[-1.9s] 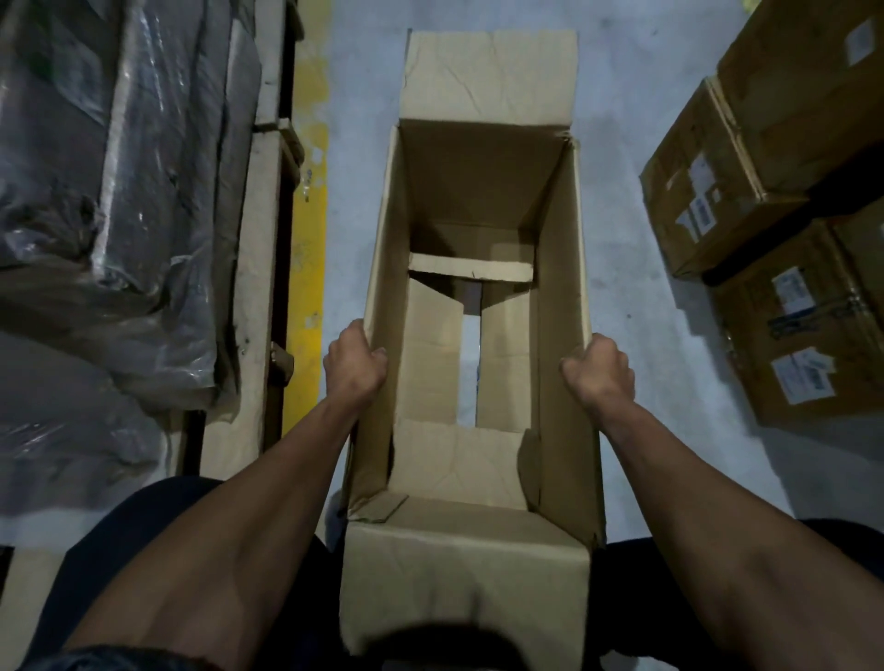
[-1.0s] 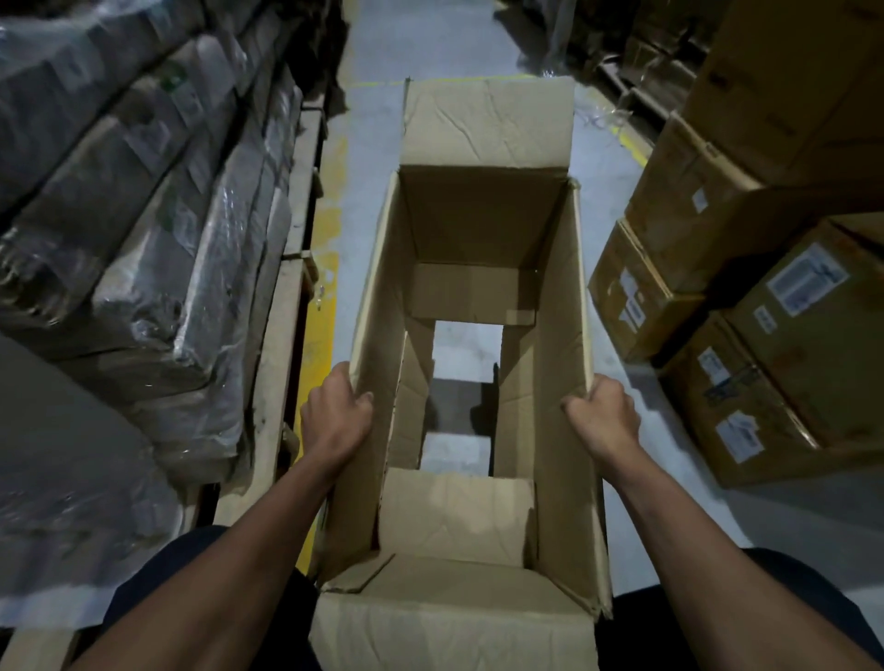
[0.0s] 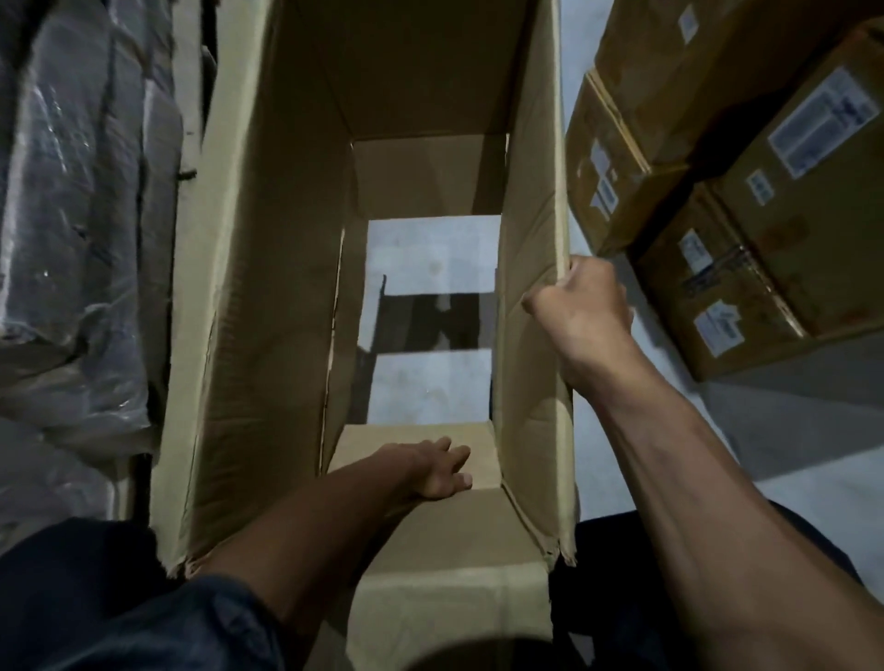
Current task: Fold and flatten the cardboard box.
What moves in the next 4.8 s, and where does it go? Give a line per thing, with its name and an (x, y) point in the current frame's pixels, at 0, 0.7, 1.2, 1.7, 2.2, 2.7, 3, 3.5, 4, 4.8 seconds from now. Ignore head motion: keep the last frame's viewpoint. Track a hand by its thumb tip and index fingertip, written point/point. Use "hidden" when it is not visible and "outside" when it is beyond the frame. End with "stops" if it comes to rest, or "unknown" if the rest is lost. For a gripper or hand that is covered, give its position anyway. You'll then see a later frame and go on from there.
brown boAt cardboard box: (387, 304) (394, 287) (398, 286) (447, 283) (512, 267) (521, 227) (422, 236) (340, 96) outside hidden
left hand: (471, 475)/(461, 450) (455, 369)/(448, 346) (287, 296)/(224, 212) (342, 387)/(332, 291) (454, 440)/(427, 363) (423, 446)/(404, 369) (385, 375)/(380, 361) (302, 91)/(298, 84) outside unknown
right hand: (533, 284)/(539, 275) (537, 278)/(546, 269) (542, 265)/(553, 259) (546, 256)/(554, 254) (534, 258)/(542, 268) (508, 249)/(518, 258) (422, 262)/(459, 227) (468, 317)/(497, 330) unknown

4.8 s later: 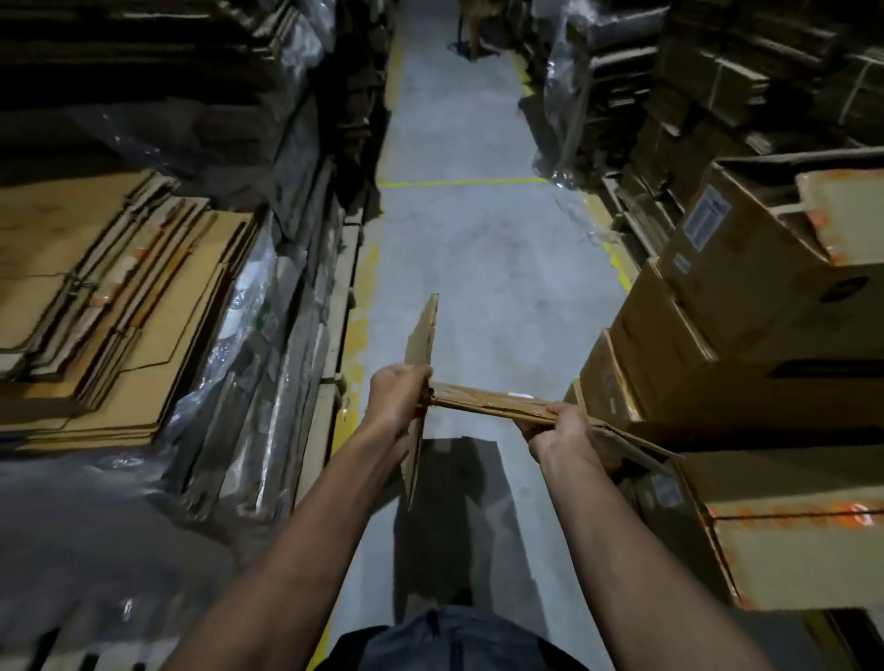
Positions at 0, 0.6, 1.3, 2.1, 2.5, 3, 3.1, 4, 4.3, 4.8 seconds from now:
brown boAt cardboard box: (483, 404) (480, 433) (470, 424) (437, 402) (409, 400) (375, 340) (340, 338) outside outside outside
left hand: (427, 376)/(431, 380) (407, 461)/(397, 470) (389, 506)/(410, 525) (336, 440)/(326, 458) (338, 364)/(331, 379) (246, 332)/(258, 352) (197, 341)/(222, 359) outside outside outside
right hand: (542, 410)/(549, 408) (518, 425)/(531, 413) (511, 422)/(523, 411) (520, 418)/(526, 407) (547, 469)/(545, 479) (566, 468)/(536, 496) (549, 442)/(519, 476) (209, 263)/(211, 264) (188, 267)/(192, 257) (120, 208)/(118, 191)

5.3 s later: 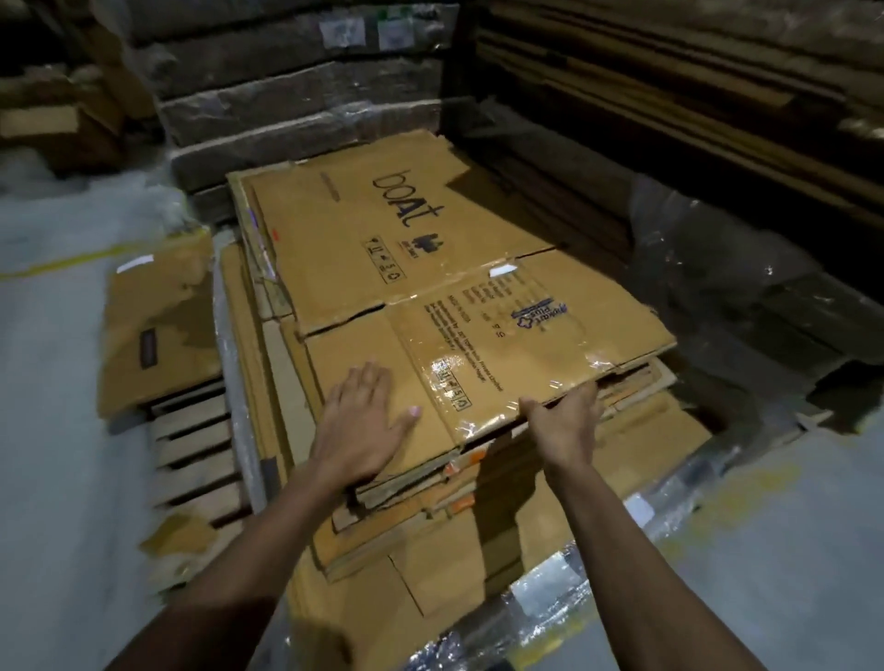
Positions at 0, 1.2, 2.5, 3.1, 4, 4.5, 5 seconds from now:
brown boAt cardboard box: (442, 291) (434, 273) (375, 317) hidden hidden hidden hidden
left hand: (417, 403)/(384, 359) (439, 431)/(397, 380) (552, 605)/(554, 571) unknown
right hand: (520, 401)/(572, 385) (490, 377)/(485, 340) outside unknown

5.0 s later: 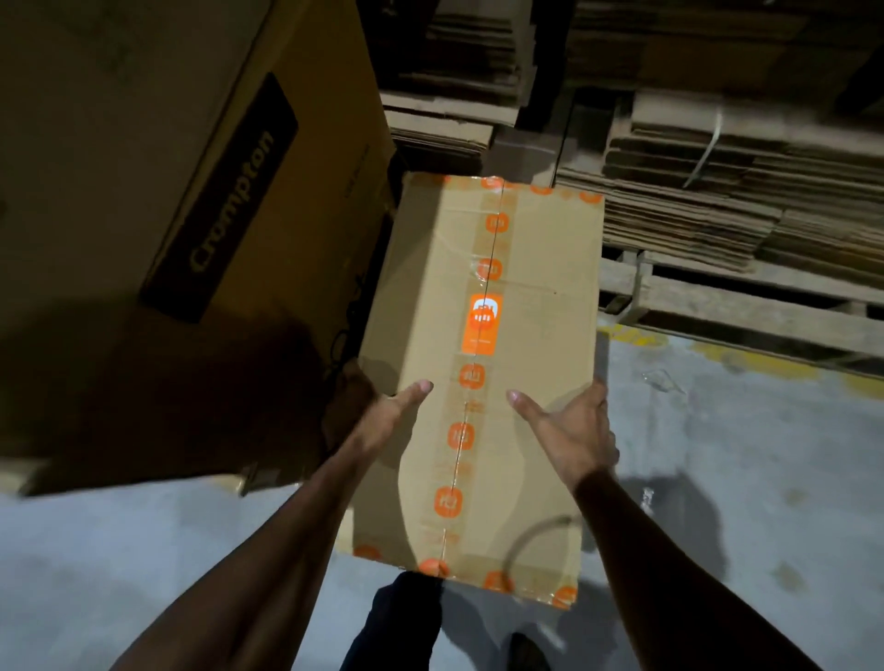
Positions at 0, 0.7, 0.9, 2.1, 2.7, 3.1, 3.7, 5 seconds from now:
Mi cardboard box with orange-logo tape: (477, 380) outside outside outside outside outside outside outside
left hand: (423, 389)/(411, 388) outside outside outside outside outside outside outside
right hand: (512, 392)/(585, 385) outside outside outside outside outside outside outside

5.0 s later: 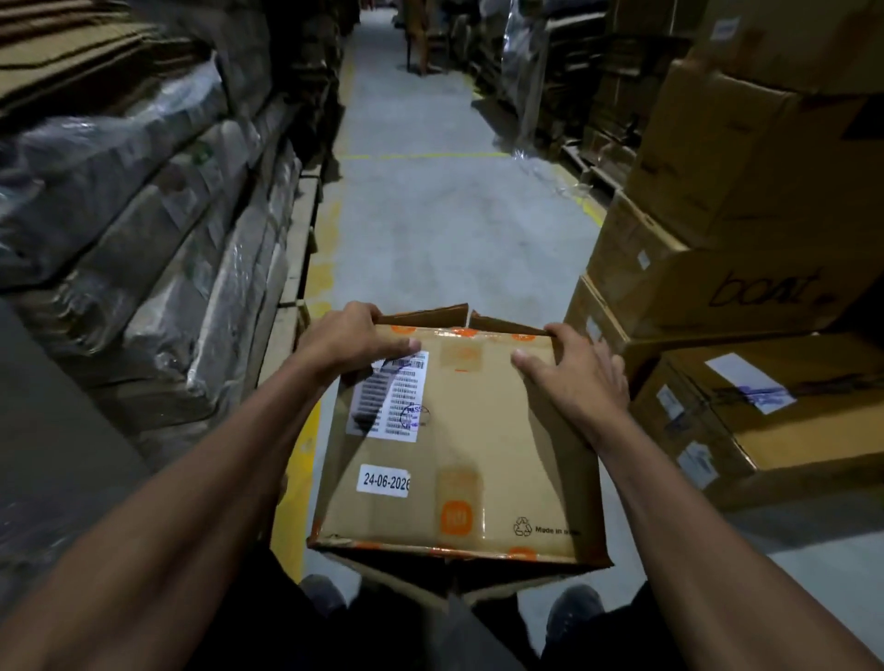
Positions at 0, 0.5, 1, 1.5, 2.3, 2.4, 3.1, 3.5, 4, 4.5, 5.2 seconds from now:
Mi cardboard box with orange-logo tape: (463, 443) (456, 403) (461, 391) (453, 391) (451, 432) (453, 431) (454, 421) (452, 420) (449, 426) (447, 424) (430, 424)
left hand: (423, 342)/(380, 338) (413, 525)/(405, 385) (431, 465)/(408, 359) (411, 455)/(398, 360) (416, 388)/(380, 349) (421, 381)/(376, 345) (407, 429)/(364, 432) (399, 378)/(357, 398) (406, 456)/(364, 457) (446, 453)/(443, 432) (384, 435)/(374, 422)
right hand: (520, 345)/(549, 320) (508, 324)/(533, 297) (504, 490)/(537, 380) (495, 446)/(535, 376) (507, 383)/(564, 335) (514, 382)/(597, 344) (488, 445)/(542, 434) (504, 384)/(533, 393) (478, 463)/(516, 439) (468, 470)/(505, 438) (467, 468)/(504, 439)

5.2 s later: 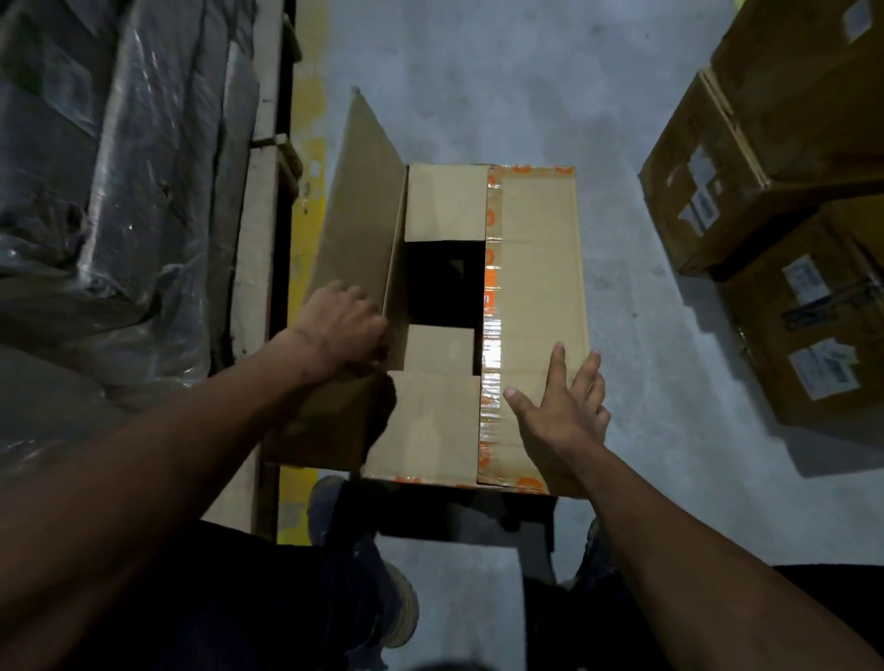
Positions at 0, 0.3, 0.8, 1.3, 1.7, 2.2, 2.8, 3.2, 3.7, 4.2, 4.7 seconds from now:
Mi cardboard box with orange-logo tape: (456, 325) (456, 330) (471, 335) (452, 339) (454, 339) (485, 340) (469, 335) (461, 325) (447, 323) (452, 325) (449, 348)
left hand: (390, 343)/(375, 323) (392, 356)/(363, 339) (374, 372)/(360, 388) (364, 387)/(347, 402) (367, 388)/(348, 401) (367, 388)/(345, 398) (367, 370)/(348, 381) (366, 361)/(344, 369) (450, 367)/(439, 344) (478, 406)/(456, 421) (486, 528)/(455, 498)
right hand: (507, 384)/(561, 343) (506, 385)/(561, 342) (505, 389)/(556, 341) (433, 379)/(464, 303) (501, 348)/(492, 281) (632, 338)/(669, 271) (562, 342)/(586, 349) (561, 340)/(573, 347) (577, 340)/(586, 361) (555, 381)/(583, 379) (565, 402)/(587, 364)

